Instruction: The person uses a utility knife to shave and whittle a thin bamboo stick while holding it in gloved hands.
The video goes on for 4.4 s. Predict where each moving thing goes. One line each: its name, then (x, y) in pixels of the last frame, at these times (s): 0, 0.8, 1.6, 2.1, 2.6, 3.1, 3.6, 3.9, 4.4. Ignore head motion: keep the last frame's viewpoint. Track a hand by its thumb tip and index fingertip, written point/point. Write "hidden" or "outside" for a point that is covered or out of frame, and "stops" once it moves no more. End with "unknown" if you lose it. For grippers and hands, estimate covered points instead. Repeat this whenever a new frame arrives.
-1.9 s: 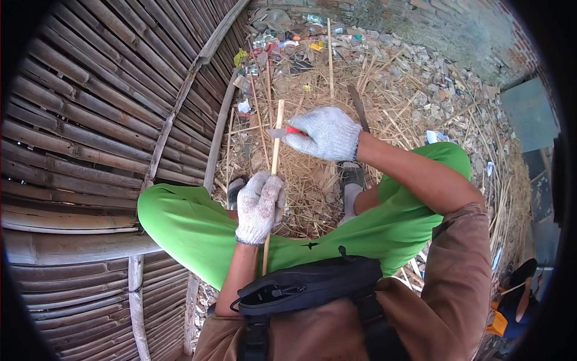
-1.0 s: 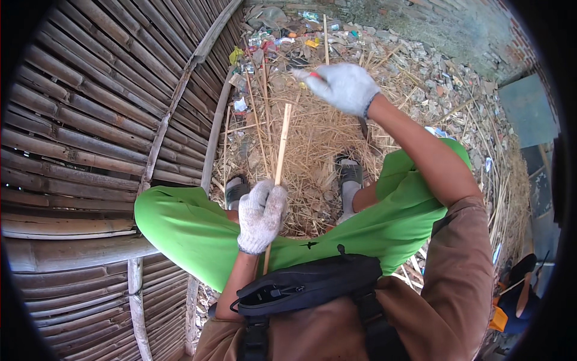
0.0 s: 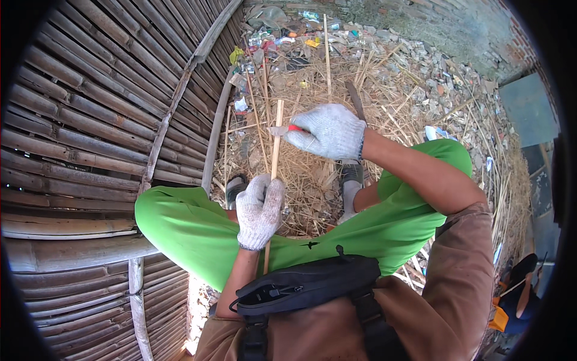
red utility knife: (292, 128) (310, 77) (313, 76) (314, 76) (316, 77) (319, 57) (316, 67) (295, 114) (306, 76)
right hand: (288, 137)/(308, 131) (302, 85)/(320, 90) (305, 83)/(322, 89) (307, 85)/(324, 90) (307, 86)/(325, 89) (308, 66)/(329, 75) (307, 75)/(326, 79) (290, 120)/(307, 119) (298, 84)/(318, 89)

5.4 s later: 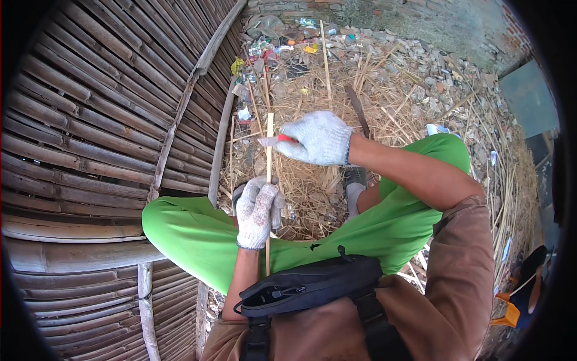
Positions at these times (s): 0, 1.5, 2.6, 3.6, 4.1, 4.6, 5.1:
red utility knife: (282, 138) (297, 104) (306, 80) (285, 145) stops
left hand: (270, 186)/(274, 180) (271, 185)/(276, 180) (274, 191)/(281, 190) (276, 188)/(276, 188) (272, 184)/(279, 183) (275, 188)/(281, 188) (273, 189)/(281, 190)
right hand: (281, 147)/(298, 141) (292, 114)/(308, 112) (296, 86)/(318, 90) (283, 156)/(301, 149) stops

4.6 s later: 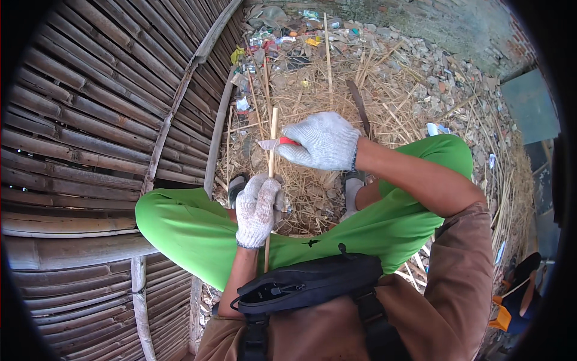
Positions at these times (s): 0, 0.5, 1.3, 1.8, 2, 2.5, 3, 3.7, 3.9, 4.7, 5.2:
red utility knife: (284, 141) (285, 138) (304, 86) (304, 82) (289, 112) (302, 84) (296, 101) (289, 128) (312, 75) (287, 139) (288, 140)
right hand: (281, 148)/(302, 142) (281, 150)/(302, 143) (297, 98)/(317, 100) (293, 96)/(318, 102) (281, 120)/(305, 122) (294, 92)/(316, 96) (291, 107)/(314, 110) (287, 135)/(308, 129) (302, 92)/(321, 93) (282, 148)/(304, 143) (283, 151)/(303, 144)

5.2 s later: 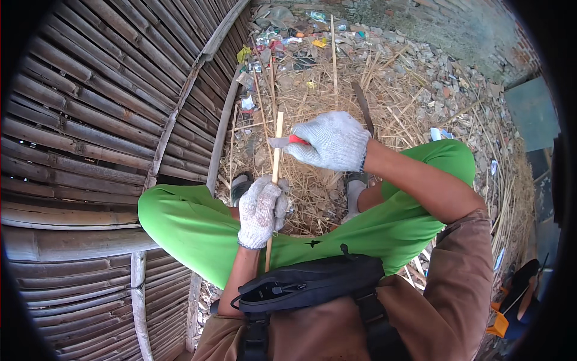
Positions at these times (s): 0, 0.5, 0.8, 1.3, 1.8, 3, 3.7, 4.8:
thin bamboo stick: (275, 178) (275, 174) (275, 174) (278, 152) (277, 100) (284, 104) (275, 106) (279, 107)
red utility knife: (294, 139) (291, 134) (293, 106) (298, 48) (286, 42) (299, 67) (324, 31) (298, 65)
left hand: (275, 186)/(282, 187) (278, 183)/(280, 183) (280, 181)/(279, 184) (279, 164)/(285, 155) (275, 97)/(285, 96) (284, 109)/(292, 113) (275, 111)/(284, 114) (280, 114)/(282, 113)
right hand: (289, 150)/(309, 144) (285, 141)/(308, 137) (312, 70)/(324, 76) (278, 67)/(285, 76) (282, 50)/(287, 47) (290, 76)/(309, 76) (316, 32)/(334, 40) (288, 73)/(309, 74)

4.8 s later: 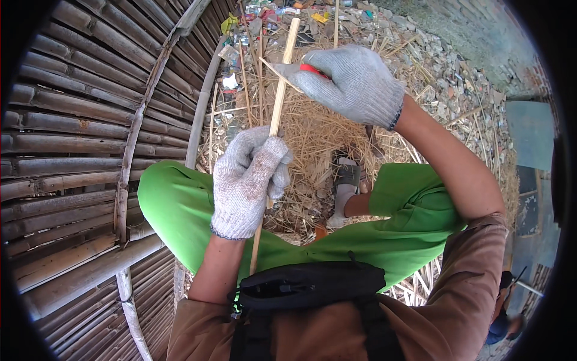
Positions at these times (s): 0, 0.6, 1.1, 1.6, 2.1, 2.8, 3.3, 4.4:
thin bamboo stick: (274, 130) (267, 125) (262, 139) (272, 139) (262, 145) (260, 145) (263, 147) (258, 150)
red utility knife: (307, 69) (300, 53) (322, 55) (303, 64) (333, 32) (308, 58) (290, 78) (286, 68)
left hand: (277, 143)/(277, 136) (270, 138)/(272, 133) (266, 151)/(267, 144) (277, 153)/(275, 143) (258, 155)/(262, 138) (256, 158)/(260, 145) (260, 161)/(262, 145) (254, 162)/(259, 153)
right hand: (293, 83)/(319, 78) (284, 64)/(320, 59) (308, 70)/(331, 71) (289, 83)/(314, 74) (317, 44)/(339, 48) outside/(363, 4) (277, 94)/(307, 86) (270, 86)/(306, 74)

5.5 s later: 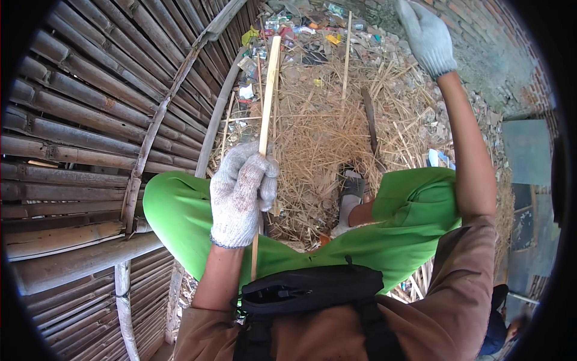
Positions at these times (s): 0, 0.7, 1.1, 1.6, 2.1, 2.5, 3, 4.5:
thin bamboo stick: (263, 148) (275, 145) (265, 149) (272, 148) (271, 150) (267, 151) (272, 151) (272, 152)
red utility knife: hidden (308, 75) (352, 29) (304, 80) (299, 93) (358, 30) (294, 104) (298, 101)
left hand: (263, 159)/(266, 147) (273, 158)/(276, 150) (261, 158)/(264, 148) (271, 160)/(273, 160) (272, 158)/(271, 156) (272, 160)/(270, 161) (270, 159)/(276, 161) (274, 165)/(279, 157)
right hand: (381, 7)/(387, 22) (299, 89)/(324, 80) (350, 37)/(361, 42) (299, 82)/(324, 79) (289, 105)/(314, 98) (344, 35)/(354, 30) (287, 117)/(312, 111) (291, 116)/(313, 106)

